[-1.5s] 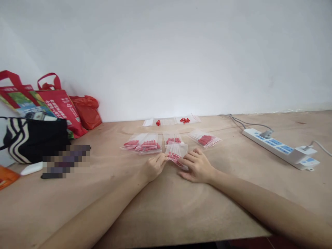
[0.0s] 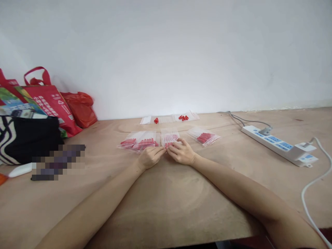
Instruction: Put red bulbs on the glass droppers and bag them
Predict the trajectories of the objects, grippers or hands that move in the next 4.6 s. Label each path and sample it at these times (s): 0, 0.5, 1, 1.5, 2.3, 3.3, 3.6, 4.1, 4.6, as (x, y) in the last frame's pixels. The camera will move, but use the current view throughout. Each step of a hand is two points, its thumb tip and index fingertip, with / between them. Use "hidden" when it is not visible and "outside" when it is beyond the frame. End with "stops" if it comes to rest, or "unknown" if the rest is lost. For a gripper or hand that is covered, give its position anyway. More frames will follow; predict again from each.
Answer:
clear bag of red-bulb droppers: (171, 142) (171, 143) (172, 142) (179, 138) (185, 135) stops
clear bag of red-bulb droppers: (204, 137) (204, 137) (204, 137) (204, 137) (202, 138) (177, 142) (175, 141) (173, 141) (172, 145)
left hand: (164, 152)/(166, 152) (161, 151)/(166, 152) (161, 151)/(166, 152) (169, 145)/(172, 138) (168, 141)/(177, 138) (169, 150)/(173, 145) (169, 149)/(171, 149) (170, 149)/(170, 150) (169, 156)/(170, 157)
right hand: (169, 151)/(169, 152) (176, 150)/(175, 151) (187, 148)/(184, 149) (187, 143)/(184, 142) (203, 135)/(211, 133) (179, 141)/(182, 143) (178, 148)/(181, 138) (173, 149)/(175, 152) (173, 155)/(175, 157)

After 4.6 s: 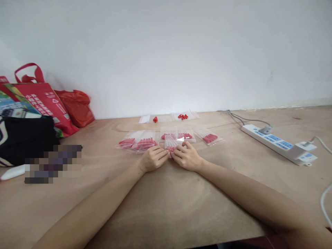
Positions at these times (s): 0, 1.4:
right hand: (173, 156)/(175, 157) (188, 156)/(187, 157)

